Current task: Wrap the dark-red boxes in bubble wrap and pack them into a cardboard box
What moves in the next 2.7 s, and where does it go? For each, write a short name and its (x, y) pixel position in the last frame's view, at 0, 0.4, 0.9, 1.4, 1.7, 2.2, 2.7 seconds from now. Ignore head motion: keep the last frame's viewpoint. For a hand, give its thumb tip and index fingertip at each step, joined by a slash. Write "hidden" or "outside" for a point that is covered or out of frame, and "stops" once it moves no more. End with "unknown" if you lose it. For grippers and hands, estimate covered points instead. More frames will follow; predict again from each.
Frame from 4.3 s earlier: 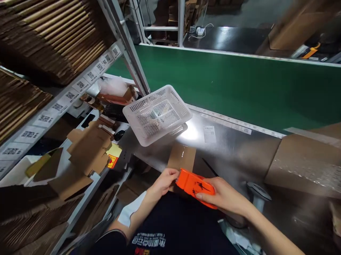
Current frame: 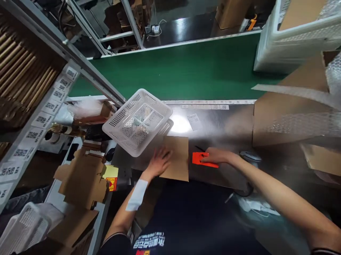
orange tape dispenser: (205, 159) (204, 155) (232, 132) stops
white shipping label: (194, 121) (194, 121) (194, 121) (196, 127) (196, 133) (197, 174) (186, 179)
left hand: (171, 164)/(173, 152) (190, 165)/(189, 168) (179, 160)/(176, 149) (177, 158)/(176, 148) (176, 147)/(173, 143) (187, 168)/(183, 166) (177, 174)/(173, 171)
right hand: (202, 160)/(211, 160) (204, 156)/(204, 156) (208, 121)/(208, 122) unknown

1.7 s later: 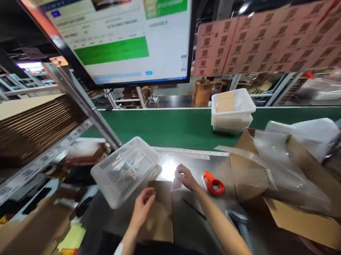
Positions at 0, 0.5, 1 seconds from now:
white shipping label: (177, 181) (172, 231) (160, 239)
left hand: (155, 196)/(155, 192) (160, 219)/(158, 219) (150, 228)/(148, 227)
right hand: (177, 175)/(175, 178) (168, 210)/(163, 209) (155, 221)/(148, 218)

